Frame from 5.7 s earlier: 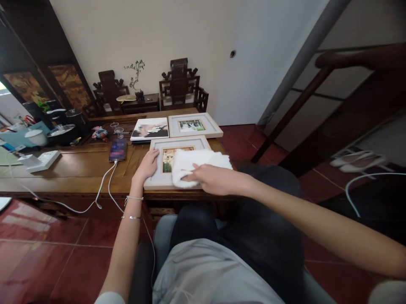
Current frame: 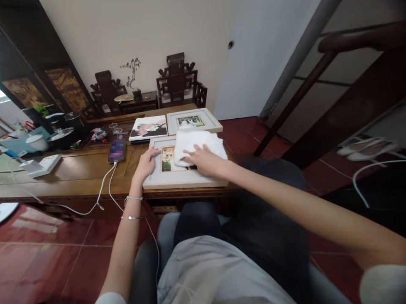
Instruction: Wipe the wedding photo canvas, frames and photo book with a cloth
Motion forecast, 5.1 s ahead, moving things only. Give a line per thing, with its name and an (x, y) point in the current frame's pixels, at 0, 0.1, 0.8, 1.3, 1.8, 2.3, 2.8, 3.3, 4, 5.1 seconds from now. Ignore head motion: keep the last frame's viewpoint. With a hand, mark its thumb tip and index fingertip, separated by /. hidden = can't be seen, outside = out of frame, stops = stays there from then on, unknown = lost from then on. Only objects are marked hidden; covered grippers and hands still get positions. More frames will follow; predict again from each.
white fluffy cloth: (199, 147) (203, 158) (191, 137) (189, 165) (195, 142) (191, 152) (191, 154) (178, 144) (201, 164) (211, 133)
left hand: (152, 158)/(162, 153) (152, 158)/(162, 153) (152, 158)/(162, 152) (153, 159)/(162, 152) (153, 160)/(162, 152) (153, 159)/(161, 151) (155, 158)/(162, 151) (155, 150)/(157, 142) (158, 156)/(162, 151) (153, 160)/(164, 152)
right hand: (198, 160)/(181, 162) (205, 173)/(183, 175) (192, 152)/(175, 150) (200, 179)/(173, 180) (196, 157)/(178, 156) (194, 167)/(171, 161) (191, 170)/(170, 167) (174, 159)/(158, 154) (201, 179)/(180, 183) (208, 142)/(193, 139)

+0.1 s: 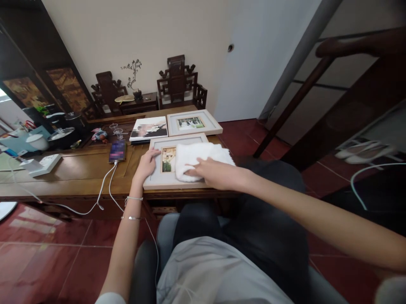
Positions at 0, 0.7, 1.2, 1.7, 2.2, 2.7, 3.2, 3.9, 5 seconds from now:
white fluffy cloth: (203, 159) (191, 138) (189, 166) (195, 143) (191, 152) (192, 155) (178, 144) (202, 164) (211, 134)
left hand: (153, 158)/(162, 153) (153, 159)/(162, 152) (153, 159)/(162, 152) (153, 160)/(162, 152) (153, 159)/(162, 151) (155, 158)/(162, 151) (156, 150)/(157, 143) (158, 156)/(162, 151) (154, 161)/(164, 152)
right hand: (205, 173)/(183, 175) (192, 152)/(175, 150) (200, 179)/(173, 180) (196, 157)/(178, 156) (194, 167)/(171, 161) (191, 170)/(171, 168) (174, 159)/(158, 155) (202, 179)/(181, 183) (208, 142)/(193, 139)

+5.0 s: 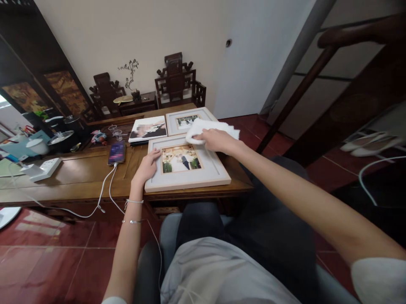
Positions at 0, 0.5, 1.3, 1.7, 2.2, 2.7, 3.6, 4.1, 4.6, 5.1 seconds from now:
white fluffy cloth: (211, 132) (178, 134) (224, 161) (195, 135) (199, 171) (191, 137) (175, 141) (194, 164) (222, 161) (189, 164)
left hand: (153, 161)/(164, 153) (153, 161)/(165, 154) (154, 161)/(163, 151) (152, 160)/(162, 151) (153, 161)/(163, 152) (153, 161)/(163, 152) (157, 151)/(159, 143) (153, 159)/(161, 147) (154, 158)/(165, 151) (154, 159)/(164, 150)
right hand: (208, 141)/(193, 138) (173, 147)/(166, 149) (225, 174)/(203, 175) (194, 146)/(180, 142) (204, 188)/(176, 185) (193, 152)/(175, 150) (169, 157)/(154, 155) (195, 179)/(176, 185) (225, 175)/(207, 183) (193, 180)/(174, 186)

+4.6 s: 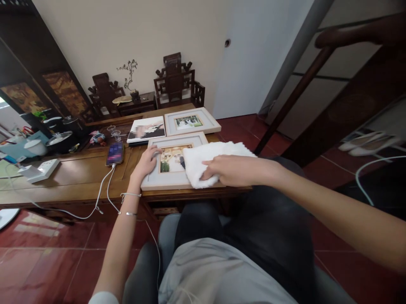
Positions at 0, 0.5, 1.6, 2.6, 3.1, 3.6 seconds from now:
white fluffy cloth: (218, 162) (186, 165) (204, 158) (212, 165) (238, 144) (226, 165)
light wooden frame with golden arch wedding photo: (178, 158) (178, 158) (178, 158) (177, 157) (162, 153) (186, 115)
left hand: (152, 159)/(162, 151) (152, 160)/(162, 151) (152, 161)/(162, 150) (155, 159)/(148, 154) (130, 162)/(134, 169) unknown
right hand: (221, 176)/(204, 184) (190, 181)/(172, 187) (207, 173)/(184, 172) (235, 181)/(210, 190) (248, 168)/(235, 168) (249, 116)/(220, 122)

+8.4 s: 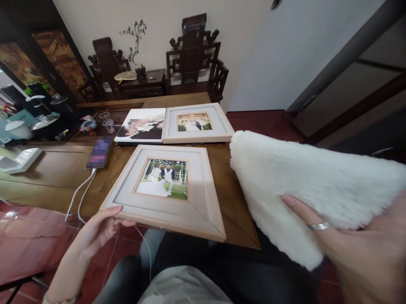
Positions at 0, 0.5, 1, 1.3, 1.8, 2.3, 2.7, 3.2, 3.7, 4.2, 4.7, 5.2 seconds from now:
white fluffy cloth: (304, 190) (299, 159) (210, 156) (179, 134) (213, 140) (214, 159) (219, 174) (178, 176) (182, 176) (222, 171) (200, 142) (197, 163)
light wooden frame with green garden wedding photo: (162, 178) (169, 183) (169, 180) stops
left hand: (125, 211)/(122, 211) (133, 197)/(122, 206) (137, 177)/(150, 165) (138, 175)/(150, 165) (138, 176)/(150, 162) (148, 173)/(151, 163) (145, 171)/(149, 160) (144, 172)/(149, 162) stops
right hand: (269, 193)/(338, 157) (297, 192)/(318, 184) (233, 198)/(202, 180) (182, 162)/(162, 155) (210, 169)/(195, 168) (222, 205)/(191, 191) (231, 230)/(193, 215) (170, 227)/(152, 221) (170, 228)/(153, 222) (233, 228)/(197, 209) (198, 174)/(178, 165) (201, 209)/(169, 189)

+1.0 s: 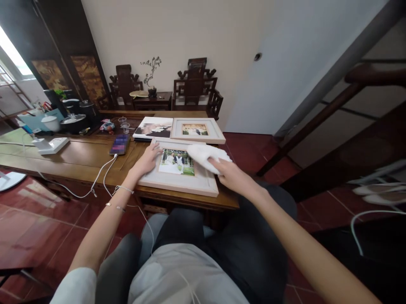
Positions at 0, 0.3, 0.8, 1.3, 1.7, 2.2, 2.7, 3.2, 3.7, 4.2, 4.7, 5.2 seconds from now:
white fluffy cloth: (208, 157) (184, 137) (211, 144) (211, 159) (214, 171) (181, 170) (184, 170) (217, 168) (200, 145) (197, 161) (199, 160) (197, 144)
left hand: (152, 160)/(163, 152) (152, 159)/(162, 153) (152, 160)/(162, 151) (161, 157)/(163, 151) stops
right hand: (223, 172)/(202, 160) (188, 147)/(173, 144) (207, 154)/(197, 155) (215, 172)/(193, 167) (220, 183)/(194, 181) (179, 183)/(165, 183) (179, 183)/(166, 184) (221, 184)/(197, 178) (199, 157)/(184, 153) (200, 176)/(178, 165) (197, 172)/(177, 170) (190, 158)/(176, 148)

